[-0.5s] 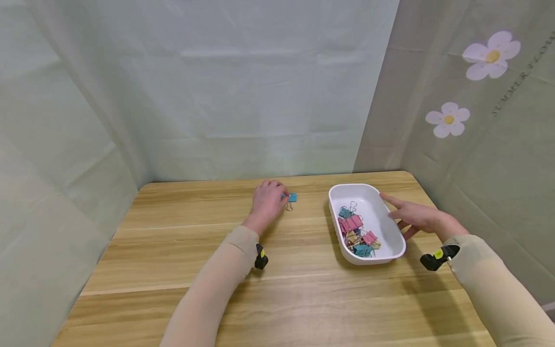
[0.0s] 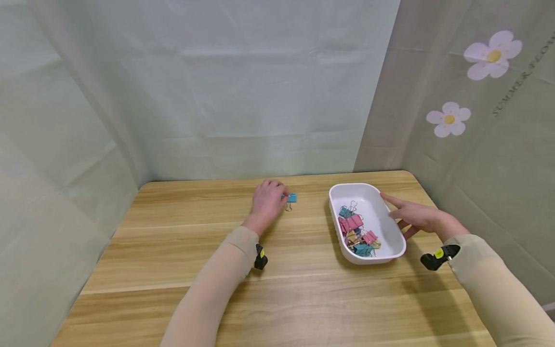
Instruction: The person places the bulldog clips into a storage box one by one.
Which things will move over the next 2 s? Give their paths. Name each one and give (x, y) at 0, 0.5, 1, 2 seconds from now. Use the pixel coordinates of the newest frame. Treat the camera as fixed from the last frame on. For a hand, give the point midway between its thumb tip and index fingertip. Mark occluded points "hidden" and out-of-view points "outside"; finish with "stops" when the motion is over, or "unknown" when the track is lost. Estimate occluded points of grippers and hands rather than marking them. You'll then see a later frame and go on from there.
left hand: (277, 197) (276, 195) (276, 193) (280, 181)

